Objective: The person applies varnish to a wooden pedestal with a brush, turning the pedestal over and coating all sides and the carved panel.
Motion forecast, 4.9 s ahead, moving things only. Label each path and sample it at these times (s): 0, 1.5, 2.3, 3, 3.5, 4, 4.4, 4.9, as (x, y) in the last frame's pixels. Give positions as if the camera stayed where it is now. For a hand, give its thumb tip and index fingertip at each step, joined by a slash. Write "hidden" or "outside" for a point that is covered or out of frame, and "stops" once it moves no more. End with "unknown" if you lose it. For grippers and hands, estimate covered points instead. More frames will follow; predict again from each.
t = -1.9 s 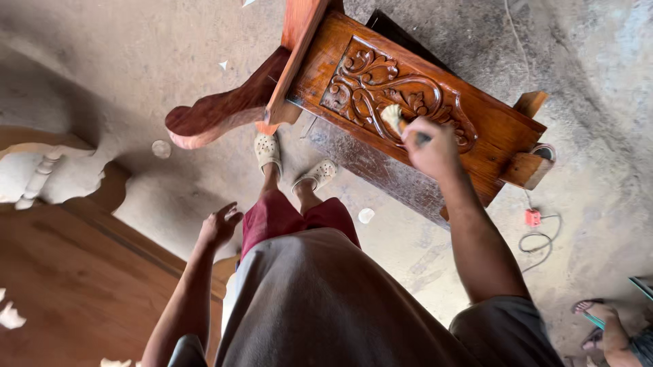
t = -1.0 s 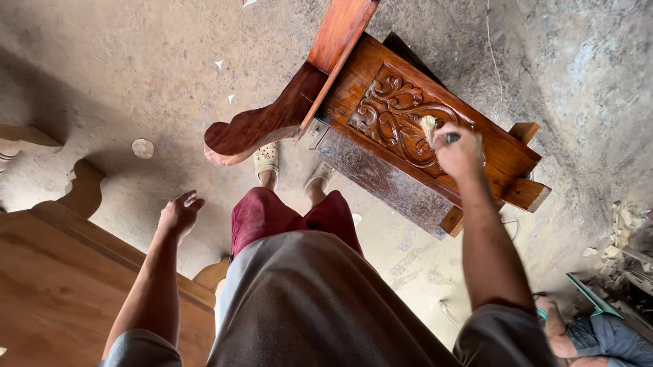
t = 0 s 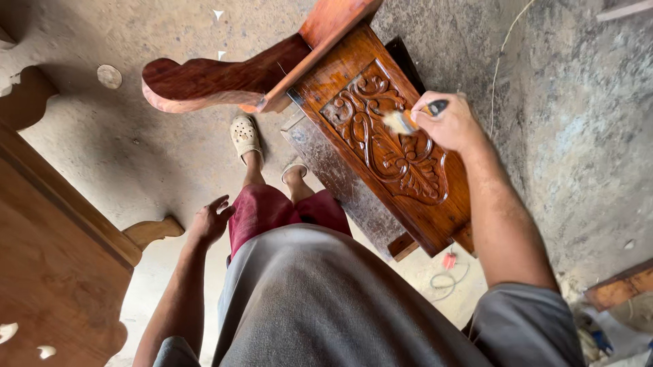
paintbrush with orange and black handle: (412, 118) (359, 96) (340, 104) (345, 99) (361, 129) (379, 105) (382, 139) (368, 110)
left hand: (232, 207)/(226, 194) (220, 209)/(213, 199) (219, 145)/(205, 120) (205, 98)/(187, 61) (190, 80)/(155, 37) (194, 86)/(162, 38) (196, 83)/(159, 26) (204, 85)/(159, 22)
right hand: (415, 122)/(413, 119) (369, 86)/(375, 86) (360, 104)/(351, 93) (337, 108)/(345, 110) (356, 120)/(363, 122) (367, 110)/(371, 114) (376, 146)/(377, 145) (367, 105)/(370, 108)

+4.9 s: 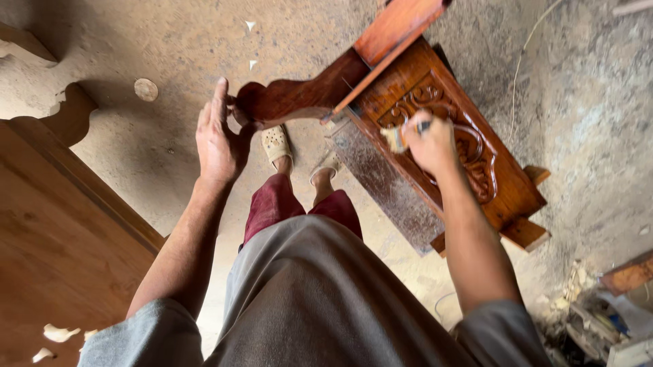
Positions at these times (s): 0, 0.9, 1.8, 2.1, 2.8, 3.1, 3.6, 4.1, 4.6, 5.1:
paintbrush with orange and black handle: (405, 134) (399, 104) (470, 77) (451, 86) (420, 108) (418, 102) (417, 124) (426, 87) (420, 71) (435, 51)
left hand: (258, 129)/(222, 80) (255, 120)/(228, 80) (257, 125)/(231, 89) (261, 126)/(233, 88) (252, 127)/(226, 101) (259, 135)/(228, 105) (273, 234)/(255, 216) (266, 247)/(251, 236) (272, 251)/(259, 240) (266, 252)/(253, 241)
right hand: (404, 129)/(406, 131) (403, 104)/(405, 104) (462, 73)/(463, 77) (454, 90)/(451, 89) (426, 104)/(422, 106) (421, 103)/(425, 103) (425, 121)/(424, 120) (417, 88)/(415, 87) (410, 87)/(407, 88) (433, 52)/(432, 56)

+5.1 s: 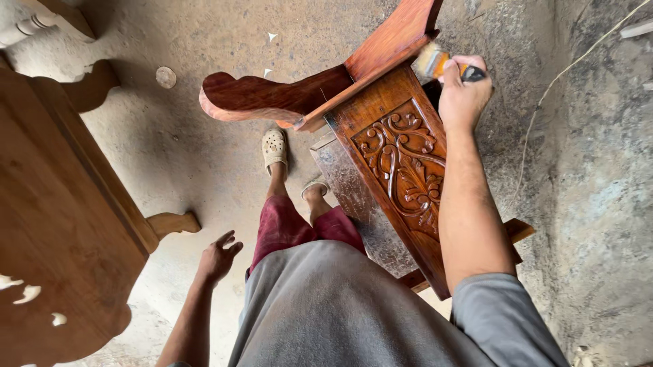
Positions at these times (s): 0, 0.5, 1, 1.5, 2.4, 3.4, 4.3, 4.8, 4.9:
paintbrush with orange and black handle: (446, 66) (356, 140) (415, 221) (425, 200) (468, 216) (506, 199) (500, 194) (558, 279) (534, 270)
left hand: (239, 241)/(231, 227) (248, 209)/(244, 191) (234, 168)/(233, 156) (239, 158)/(239, 147) (231, 157)/(231, 146) (224, 148)/(218, 146) (232, 159)/(229, 147) (262, 187)/(256, 171) (272, 196)/(267, 179)
right hand: (443, 67)/(441, 70) (365, 154)/(366, 149) (405, 237)/(409, 233) (420, 220)/(423, 216) (463, 234)/(468, 240) (504, 185)/(506, 197) (498, 208)/(497, 210) (560, 276)/(559, 276) (550, 276)/(550, 275)

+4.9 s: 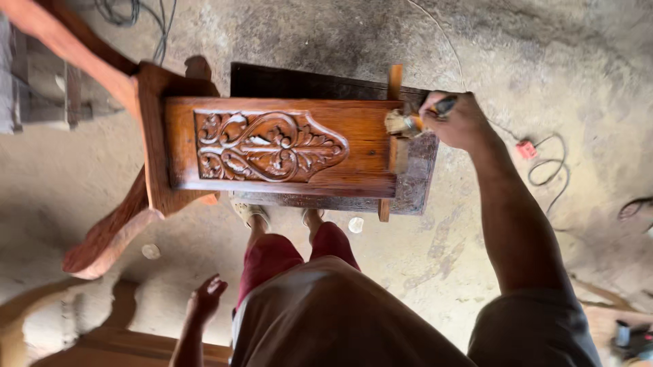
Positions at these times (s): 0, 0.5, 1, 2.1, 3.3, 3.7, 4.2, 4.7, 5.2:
paintbrush with orange and black handle: (416, 119) (411, 150) (419, 170) (397, 191) (520, 205) (514, 207) (490, 172) (475, 152) (425, 109)
left hand: (226, 285)/(219, 275) (251, 263)/(244, 251) (250, 245)/(245, 231) (238, 229)/(237, 214) (300, 283)/(287, 274) (340, 267)/(325, 256) (345, 320)/(332, 315) (211, 321)/(201, 317) (41, 294)/(35, 285)
right hand: (433, 107)/(432, 107) (420, 154)/(425, 153) (423, 172)/(424, 174) (415, 194)/(410, 192) (532, 210)/(530, 209) (526, 208)/(525, 207) (499, 170)/(501, 170) (453, 112)/(454, 113) (389, 95)/(393, 98)

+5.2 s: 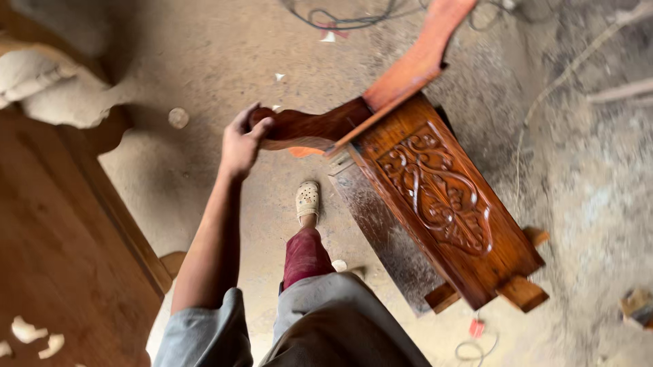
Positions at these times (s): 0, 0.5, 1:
paintbrush with orange and black handle: (639, 308) outside outside
left hand: (272, 121)/(263, 106) (287, 106)/(291, 101) (329, 156)/(319, 132)
right hand: (618, 275)/(615, 278) outside outside

